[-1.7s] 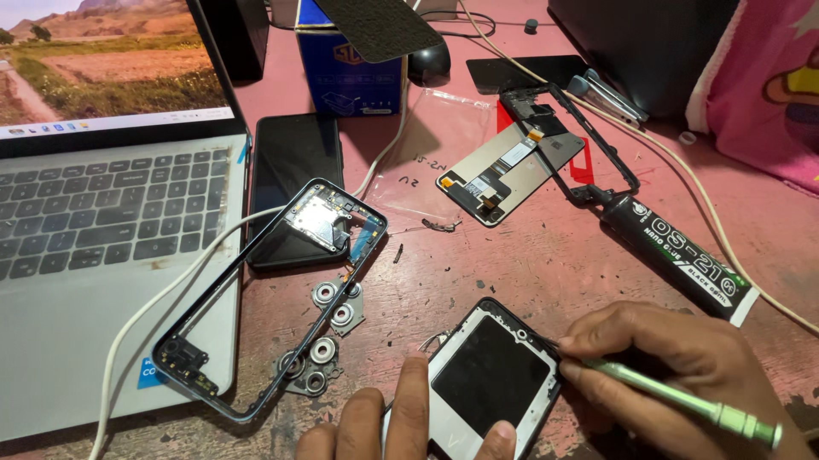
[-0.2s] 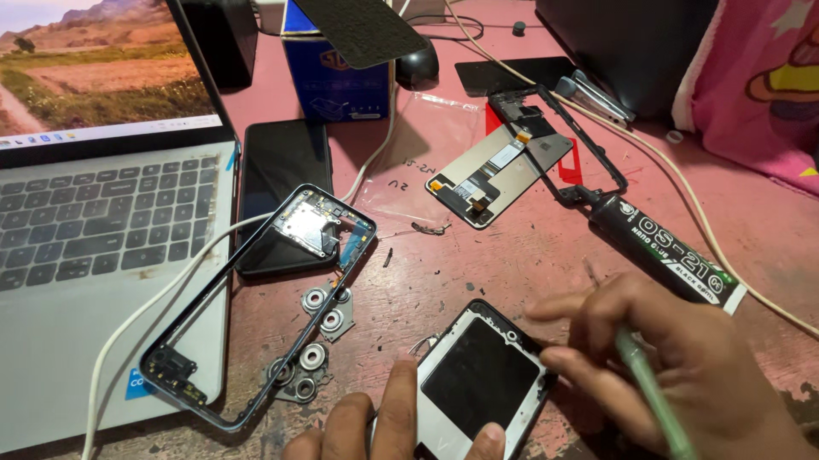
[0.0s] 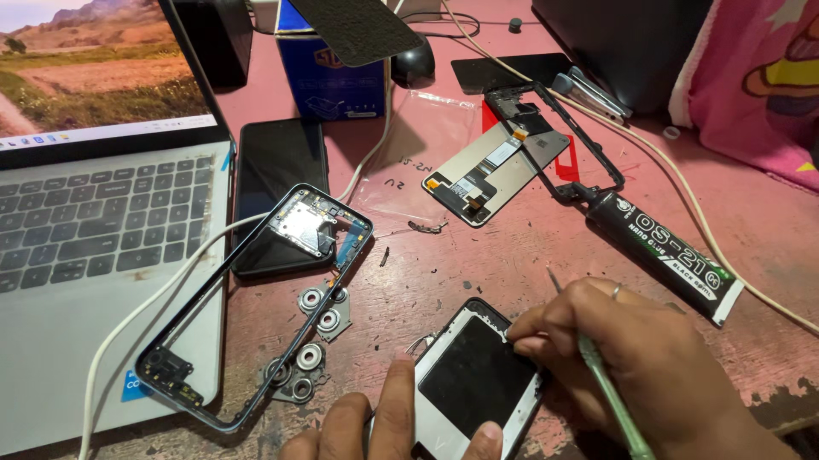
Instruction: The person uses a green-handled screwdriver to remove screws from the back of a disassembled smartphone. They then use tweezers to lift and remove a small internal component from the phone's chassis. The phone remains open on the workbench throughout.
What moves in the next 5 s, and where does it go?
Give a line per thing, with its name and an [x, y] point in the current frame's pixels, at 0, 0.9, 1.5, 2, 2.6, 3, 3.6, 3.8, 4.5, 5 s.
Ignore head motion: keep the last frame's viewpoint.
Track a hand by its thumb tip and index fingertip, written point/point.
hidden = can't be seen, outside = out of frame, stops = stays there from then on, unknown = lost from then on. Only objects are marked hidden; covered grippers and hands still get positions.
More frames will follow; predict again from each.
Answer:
grey phone chassis with black pad: [458, 399] [466, 370] [470, 359] [427, 423] [427, 416] [424, 415] [426, 415] stops
green-handled screwdriver: [607, 387] [689, 369] [656, 319] [528, 346] [554, 300] [548, 304] [539, 331] [537, 337] [536, 329] [537, 317]
left hand: [473, 428]/[398, 361] [437, 418]/[435, 398] [356, 426]/[357, 337] [439, 377]/[424, 292] [428, 366]/[412, 309] [423, 366]/[411, 311] [425, 362]/[410, 311] stops
right hand: [532, 350]/[569, 347] [576, 327]/[632, 325] [571, 267]/[605, 284] [466, 281]/[504, 287] [490, 308]/[488, 294] [478, 313]/[472, 300] [477, 331]/[469, 305] [478, 336]/[475, 312] [468, 331]/[483, 311] [471, 325]/[480, 305]

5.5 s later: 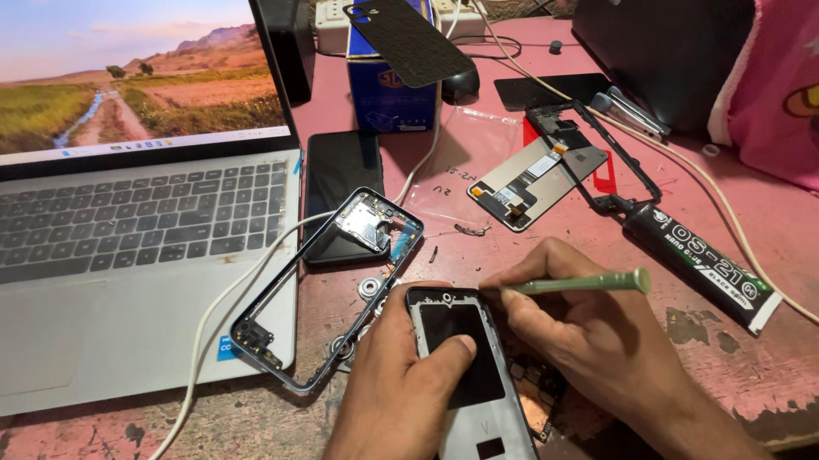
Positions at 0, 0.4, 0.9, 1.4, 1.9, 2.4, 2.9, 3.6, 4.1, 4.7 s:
grey phone chassis with black pad: [468, 390] [467, 389] [466, 388] [467, 393] [466, 389] [466, 389] [455, 382] [476, 369] [533, 344] [555, 307]
green-handled screwdriver: [569, 284] [570, 280] [599, 268] [523, 314] [560, 307] [543, 301] [571, 249] [551, 262] [570, 255] [570, 255]
left hand: [463, 341]/[447, 301] [460, 340]/[444, 300] [459, 338]/[444, 303] [464, 341]/[444, 292] [463, 340]/[444, 293] [466, 342]/[448, 306] [458, 325]/[443, 276] [490, 358]/[397, 240] [533, 323]/[531, 260] [368, 300]/[278, 217]
right hand: [511, 298]/[509, 285] [511, 299]/[510, 291] [529, 270]/[511, 264] [494, 280]/[489, 270] [495, 285]/[526, 275] [477, 287]/[508, 272] [521, 248]/[502, 234] [565, 287]/[604, 276] [579, 332]/[578, 293] [581, 327]/[588, 290]

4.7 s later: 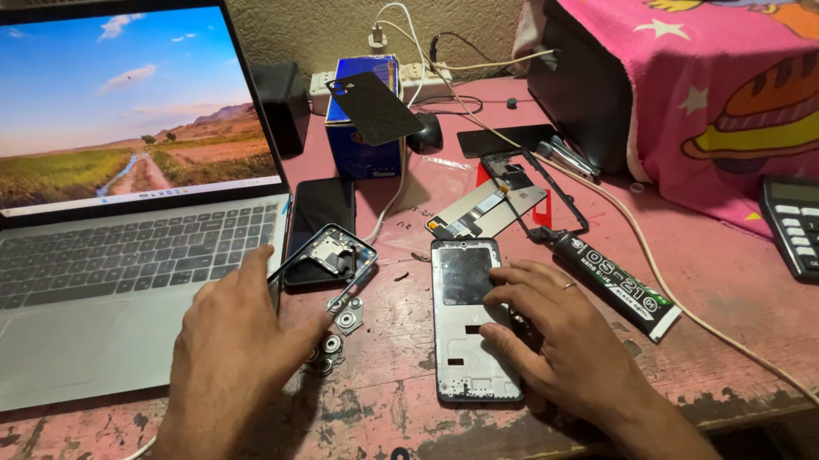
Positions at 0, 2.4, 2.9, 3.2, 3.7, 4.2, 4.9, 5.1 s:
grey phone chassis with black pad: [472, 319] [478, 322] [478, 322] [478, 322] [478, 322] [466, 311] [429, 391] [433, 405]
dark metal tweezers: hidden hidden hidden hidden [431, 355] [602, 242] [597, 247] [564, 254]
right hand: [488, 334]/[495, 304] [570, 300]/[535, 268] [555, 296]/[532, 272] [553, 296]/[533, 274] [499, 400]/[488, 308] [616, 267]/[578, 272] [567, 265]/[552, 270] [554, 284]/[532, 284]

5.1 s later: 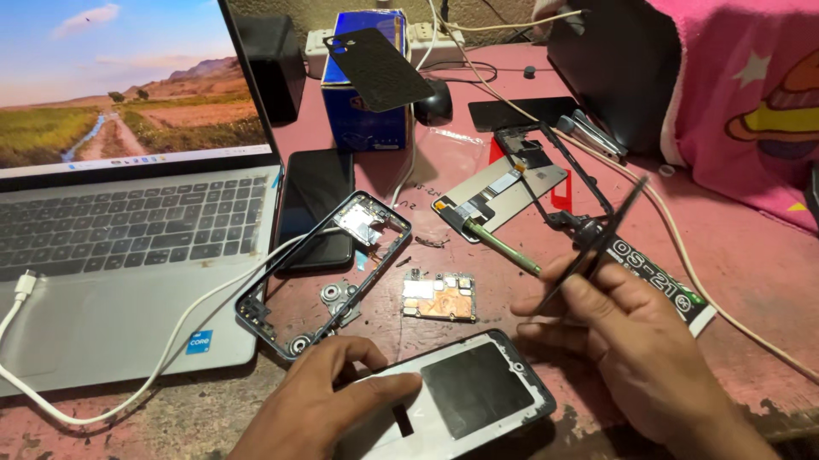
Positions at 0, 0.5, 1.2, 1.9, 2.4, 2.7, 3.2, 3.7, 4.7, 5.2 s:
grey phone chassis with black pad: [438, 406] [443, 402] [454, 403] [442, 399] [439, 394] [448, 399] [410, 359] [410, 350] [394, 315] [427, 357]
dark metal tweezers: [595, 247] [597, 305] [608, 314] [610, 316] [575, 305] [598, 308] [572, 265] [563, 256] [564, 277] [589, 324]
left hand: [384, 416]/[415, 391] [417, 430]/[428, 398] [423, 428]/[429, 393] [389, 377]/[383, 359] [408, 389]/[384, 355] [490, 449]/[396, 357] [401, 407]/[379, 313] [397, 391]/[386, 308] [359, 272]/[338, 228] [383, 295]/[371, 264]
right hand: [582, 281]/[555, 278] [552, 324]/[559, 303] [535, 336]/[549, 317] [532, 345]/[548, 327] [517, 320]/[530, 307] [511, 319]/[528, 305] [509, 310]/[513, 296] [505, 308]/[515, 293] [495, 319]/[504, 296] [502, 350]/[517, 328]

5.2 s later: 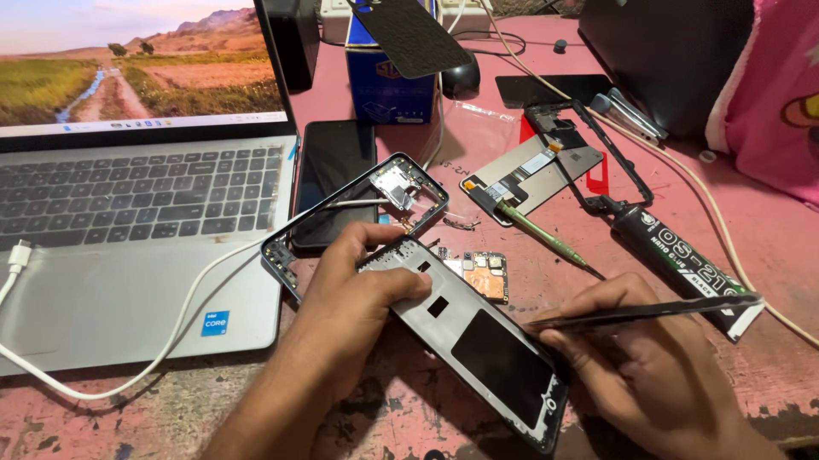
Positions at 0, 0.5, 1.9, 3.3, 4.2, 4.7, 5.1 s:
dark metal tweezers: [646, 310] [614, 273] [583, 258] [533, 244] [483, 211] [476, 199] [558, 259]
right hand: [545, 334]/[563, 311] [526, 316]/[535, 297] [522, 312]/[546, 286] [472, 280]/[490, 248] [436, 252]/[457, 215] [438, 252]/[458, 216] [485, 295]/[506, 262]

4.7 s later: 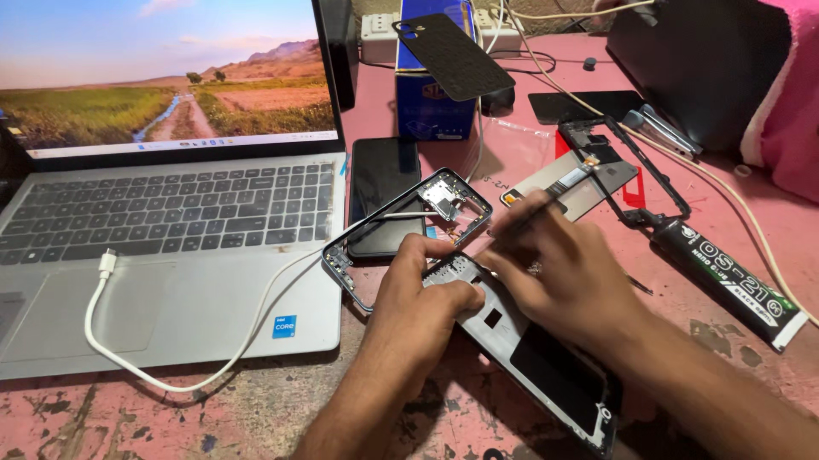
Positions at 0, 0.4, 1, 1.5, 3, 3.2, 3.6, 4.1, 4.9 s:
grey phone chassis with black pad: [516, 342] [518, 343] [520, 346] [521, 350] [521, 352] [521, 351] [521, 352] [529, 352] [528, 355]
dark metal tweezers: [525, 217] [607, 275] [687, 333] [707, 333] [539, 212] [634, 298] [780, 294] [554, 286] [578, 217]
left hand: [473, 296]/[454, 258] [474, 292]/[455, 255] [476, 293]/[459, 256] [481, 293]/[461, 253] [478, 300]/[461, 257] [476, 297]/[456, 258] [485, 298]/[471, 244] [494, 307]/[476, 249] [493, 306]/[471, 254]
right hand: [488, 267]/[506, 233] [535, 309]/[554, 277] [604, 362]/[622, 333] [631, 380]/[651, 361] [502, 275]/[517, 238] [569, 334]/[591, 302] [673, 344]/[673, 320] [535, 293]/[559, 267] [534, 239]/[545, 215]

